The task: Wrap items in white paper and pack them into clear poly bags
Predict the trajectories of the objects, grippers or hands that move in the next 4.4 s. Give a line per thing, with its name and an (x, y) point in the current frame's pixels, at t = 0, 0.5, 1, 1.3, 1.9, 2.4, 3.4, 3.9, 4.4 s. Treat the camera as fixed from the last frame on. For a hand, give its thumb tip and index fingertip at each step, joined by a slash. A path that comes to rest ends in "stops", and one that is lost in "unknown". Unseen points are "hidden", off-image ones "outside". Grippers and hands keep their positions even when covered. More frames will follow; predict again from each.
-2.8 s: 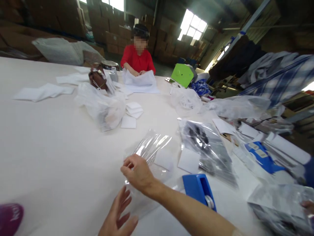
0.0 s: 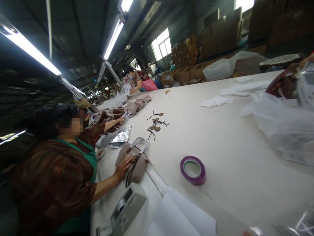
clear printed poly bag: (285, 225) (283, 219) outside outside outside outside outside outside hidden
left hand: (134, 164)/(139, 158) (134, 161)/(136, 160) (228, 228)/(221, 217) outside outside outside outside unknown

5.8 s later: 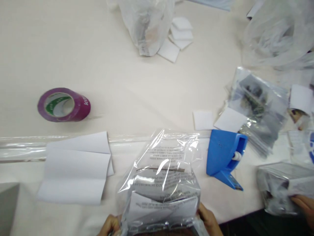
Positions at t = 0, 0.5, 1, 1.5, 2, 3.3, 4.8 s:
white paper sheet: (163, 207) (165, 231) outside hidden hidden hidden hidden
gray handbag in translucent wrap: (161, 197) (162, 219) outside hidden hidden outside outside
clear printed poly bag: (161, 180) (163, 205) outside hidden hidden outside outside

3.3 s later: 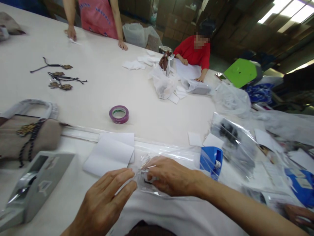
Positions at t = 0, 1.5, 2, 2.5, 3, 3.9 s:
gray handbag in translucent wrap: (157, 183) (168, 182) (167, 179) (171, 181) (170, 180) (174, 178)
clear printed poly bag: (162, 177) (168, 178) (167, 175) (171, 178) (169, 176) (174, 172)
left hand: (125, 189)/(137, 188) (147, 181)/(154, 171) (146, 180)/(152, 174) (154, 182)/(162, 173) (148, 185)/(152, 180) (157, 168)/(157, 167)
right hand: (153, 183)/(147, 183) (160, 169)/(155, 170) (157, 155)/(156, 158) (153, 154)/(153, 158) (156, 157)/(158, 159) (156, 165)/(158, 169)

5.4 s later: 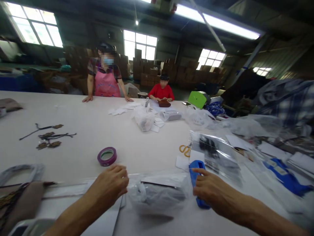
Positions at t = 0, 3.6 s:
gray handbag in translucent wrap: (159, 193) (235, 161)
clear printed poly bag: (159, 191) (234, 157)
left hand: (125, 192)/(125, 190) (133, 180)/(134, 179)

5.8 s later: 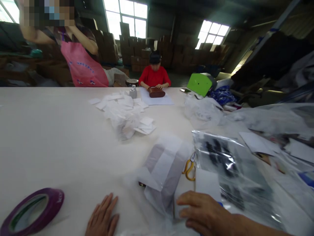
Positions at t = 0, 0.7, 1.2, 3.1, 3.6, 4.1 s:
brown handbag in white wrap: (162, 172) (147, 217) outside hidden outside hidden
right hand: (188, 217)/(178, 215) (160, 194)/(160, 181) outside outside outside outside

